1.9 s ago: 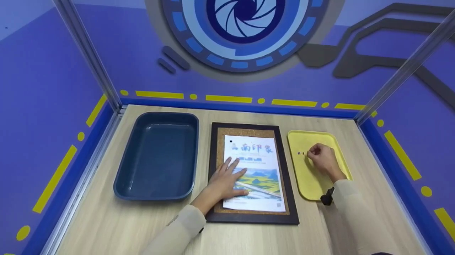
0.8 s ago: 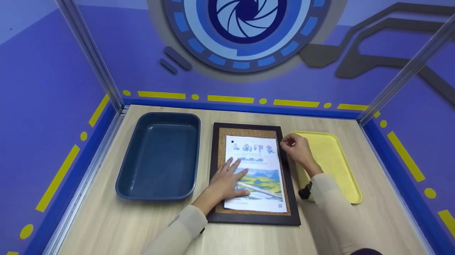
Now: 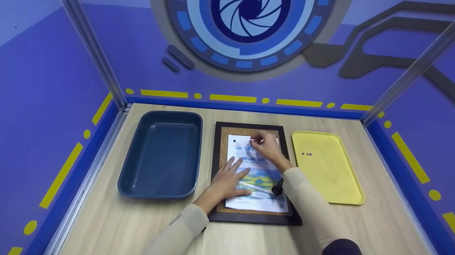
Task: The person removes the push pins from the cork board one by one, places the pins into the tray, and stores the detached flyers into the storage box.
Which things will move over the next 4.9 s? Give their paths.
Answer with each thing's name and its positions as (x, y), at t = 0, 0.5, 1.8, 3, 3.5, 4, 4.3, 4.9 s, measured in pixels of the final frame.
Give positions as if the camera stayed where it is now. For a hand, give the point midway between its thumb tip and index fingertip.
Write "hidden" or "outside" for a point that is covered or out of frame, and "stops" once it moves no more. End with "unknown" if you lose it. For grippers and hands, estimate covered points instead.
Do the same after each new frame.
black push pin: (235, 141) (235, 141) (234, 141) (235, 141) (235, 140) (236, 139) (238, 138) (255, 138)
right hand: (254, 143) (242, 143) (238, 143) (238, 143) (238, 143) (239, 143) (241, 141) (258, 142)

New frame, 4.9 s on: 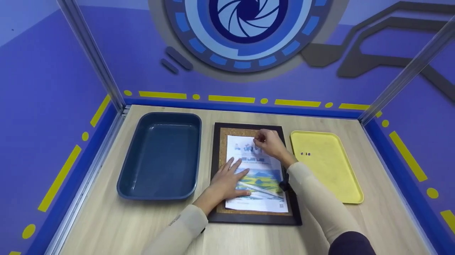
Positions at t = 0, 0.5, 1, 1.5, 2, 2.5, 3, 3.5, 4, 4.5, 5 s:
black push pin: (255, 139) (271, 140) (288, 141) (303, 147) (315, 153) (314, 157) stops
right hand: (257, 143) (273, 144) (291, 144) (306, 149) (317, 156) (318, 159) (316, 157) (301, 155) (287, 165) (284, 178) (283, 181)

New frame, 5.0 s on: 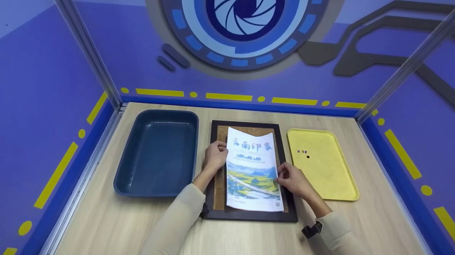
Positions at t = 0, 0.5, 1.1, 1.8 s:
landscape picture flyer: (252, 169) (244, 155) (209, 140) (173, 136)
left hand: (230, 149) (219, 136) (182, 125) (149, 120)
right hand: (279, 178) (273, 168) (242, 154) (206, 151)

